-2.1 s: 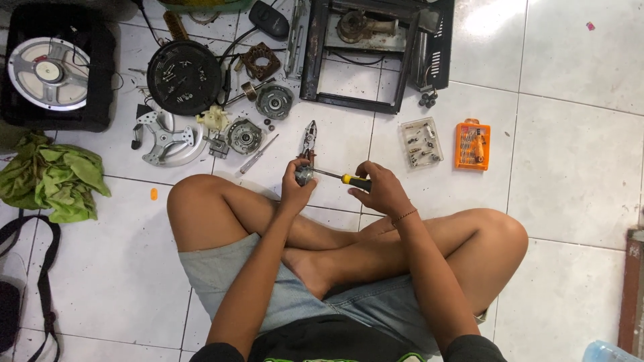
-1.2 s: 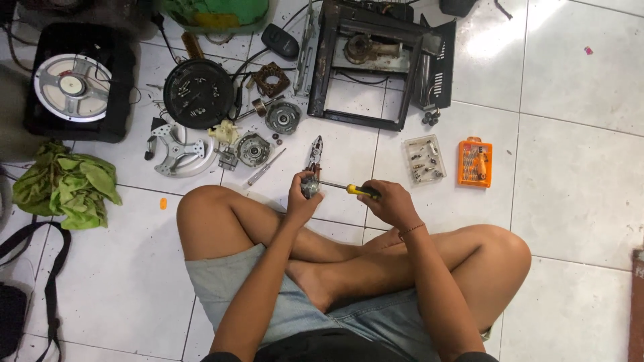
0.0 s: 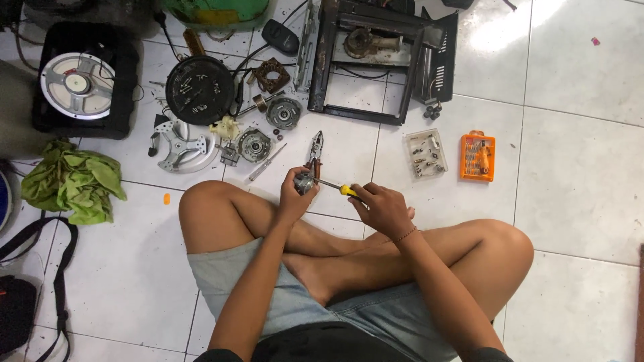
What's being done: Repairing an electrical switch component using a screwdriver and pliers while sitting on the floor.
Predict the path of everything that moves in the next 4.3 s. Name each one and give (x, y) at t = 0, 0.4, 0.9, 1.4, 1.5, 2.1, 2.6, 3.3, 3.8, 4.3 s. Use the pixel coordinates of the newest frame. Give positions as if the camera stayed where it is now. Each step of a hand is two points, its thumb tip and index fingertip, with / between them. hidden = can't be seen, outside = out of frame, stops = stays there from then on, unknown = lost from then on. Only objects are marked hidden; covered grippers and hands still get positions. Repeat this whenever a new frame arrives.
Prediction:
small grey metal switch component: (304, 182) (302, 181) (302, 180) (303, 181) (304, 180) (303, 182) (302, 182) (313, 184) (327, 193) (334, 190)
yellow and dark green screwdriver: (347, 190) (346, 194) (345, 194) (346, 193) (347, 193) (346, 195) (345, 193) (379, 180) stops
left hand: (318, 187)/(309, 171) (316, 186)/(307, 170) (316, 187)/(308, 171) (317, 189)/(310, 172) (316, 189)/(309, 172) (316, 188)/(309, 172) (317, 187)/(308, 170) (331, 201)/(321, 173) (334, 205)/(324, 177) (339, 200)/(338, 181)
right hand: (353, 199)/(352, 188) (349, 201)/(350, 192) (347, 202)/(348, 193) (350, 200)/(352, 191) (350, 199)/(352, 190) (350, 200)/(351, 191) (348, 200)/(349, 191) (383, 193)/(389, 189) (328, 202)/(335, 187) (338, 190)/(343, 192)

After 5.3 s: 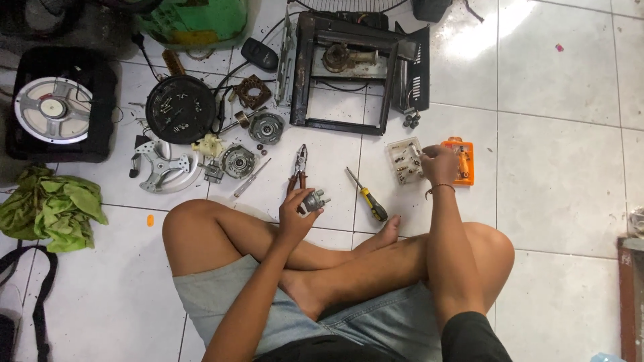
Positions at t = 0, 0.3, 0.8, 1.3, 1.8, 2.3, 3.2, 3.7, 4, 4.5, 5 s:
small grey metal switch component: (313, 201) (313, 200) (312, 200) (313, 199) (316, 197) (300, 192) (313, 205) stops
left hand: (322, 210)/(315, 189) (319, 212)/(314, 192) (319, 211)/(311, 191) (321, 212)/(312, 191) (323, 208)/(312, 188) (300, 198)/(295, 182) (323, 217)/(318, 191) stops
right hand: (423, 157)/(425, 151) (406, 159)/(408, 157) (405, 161)/(408, 159) (408, 161)/(410, 158) (413, 159)/(412, 157) (388, 165)/(391, 163) (331, 210)/(329, 201) (327, 213)/(325, 204) (327, 214)/(323, 205) (325, 209)/(323, 208) (327, 207)/(322, 203)

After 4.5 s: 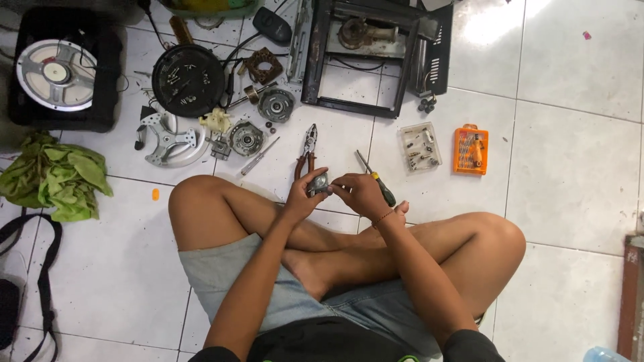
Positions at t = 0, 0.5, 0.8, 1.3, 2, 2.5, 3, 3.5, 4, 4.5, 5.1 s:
yellow and dark green screwdriver: (374, 176) (374, 176) (374, 176) (374, 176) (374, 176) (374, 176) (378, 177) (356, 175) (356, 190) (353, 191) (360, 189)
left hand: (327, 195)/(327, 170) (328, 194)/(324, 170) (326, 196)/(325, 171) (327, 196)/(326, 172) (331, 196)/(325, 170) (332, 196)/(326, 172) (311, 174)/(311, 163) (303, 172)/(309, 160) (310, 178)/(310, 162) (313, 178)/(311, 161) (322, 185)/(317, 167)
right hand: (333, 188)/(332, 186) (336, 186)/(331, 181) (335, 189)/(331, 186) (334, 187)/(334, 189) (335, 185)/(334, 182) (336, 186)/(334, 183) (375, 185)/(388, 176) (363, 186)/(360, 175) (357, 195)/(355, 182) (356, 198)/(353, 184) (366, 196)/(365, 186)

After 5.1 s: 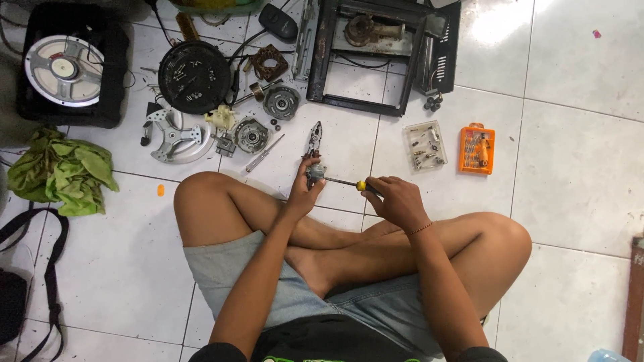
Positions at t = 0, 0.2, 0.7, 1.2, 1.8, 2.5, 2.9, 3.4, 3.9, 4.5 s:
yellow and dark green screwdriver: (362, 186) (362, 189) (362, 188) (361, 188) (359, 190) (362, 192) (358, 189) (359, 190) (364, 184) (373, 164)
left hand: (325, 182)/(320, 164) (324, 183)/(320, 164) (326, 183)/(320, 164) (324, 185)/(318, 163) (322, 186)/(318, 165) (323, 185)/(322, 164) (322, 184)/(318, 161) (323, 184)/(320, 164) (316, 175)/(305, 158) (309, 173)/(312, 164)
right hand: (368, 194)/(367, 183) (365, 201)/(366, 184) (367, 199)/(368, 186) (367, 194)/(368, 187) (364, 201)/(364, 187) (366, 196)/(363, 192) (362, 200)/(362, 185) (364, 197)/(363, 187) (367, 194)/(369, 186) (421, 153)/(428, 152)

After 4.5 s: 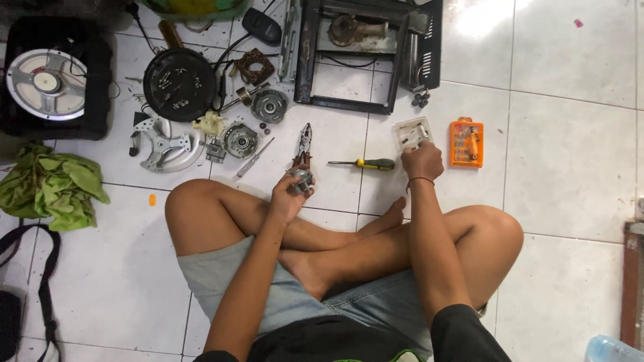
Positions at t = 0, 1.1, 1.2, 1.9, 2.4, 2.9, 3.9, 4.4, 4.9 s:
small grey metal switch component: (301, 181) (305, 181) (305, 181) (306, 180) (308, 181) (311, 177) (314, 178) stops
left hand: (300, 176)/(303, 166) (302, 179)/(304, 171) (302, 180)/(305, 170) (309, 182)/(308, 169) (310, 182)/(309, 169) (317, 186)/(313, 166) (317, 184)/(317, 166) (317, 184)/(316, 164) (318, 181)/(316, 170)
right hand: (411, 151)/(419, 149) (328, 177)/(331, 170) (324, 179)/(326, 173) (322, 181)/(322, 181) (324, 179)/(325, 184) (326, 177)/(327, 174) (330, 174)/(335, 182) (329, 180)/(329, 180) (332, 175)/(332, 175)

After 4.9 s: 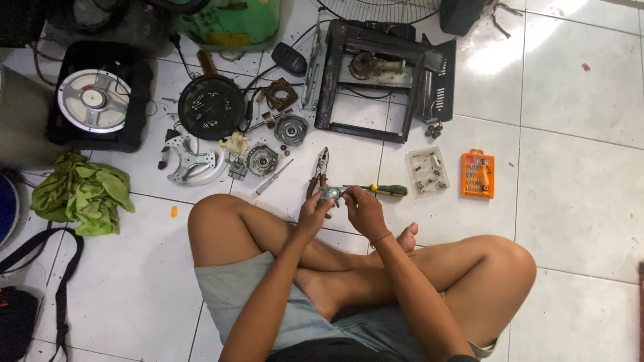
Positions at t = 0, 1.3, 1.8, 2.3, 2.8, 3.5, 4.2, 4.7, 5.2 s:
small grey metal switch component: (330, 194) (333, 199) (329, 196) (326, 192) (297, 185) (296, 188) (311, 190) (312, 190) (320, 188)
pliers with brown handles: (320, 173) (320, 173) (320, 173) (320, 173) (317, 171) (353, 198) (325, 216) (331, 218) (339, 216)
left hand: (332, 200)/(330, 190) (342, 209)/(334, 189) (340, 205)/(330, 184) (336, 203)/(327, 179) (285, 183)/(295, 181) (276, 179)/(301, 178) (294, 179)/(319, 180) (298, 182)/(320, 179) (310, 188)/(327, 176)
right hand: (346, 195)/(345, 195) (348, 195)/(345, 210) (345, 195)/(343, 205) (344, 192)/(339, 197) (312, 195)/(326, 187) (360, 224)/(358, 230) (338, 237)/(336, 238) (341, 231)/(339, 238) (358, 215)/(358, 241)

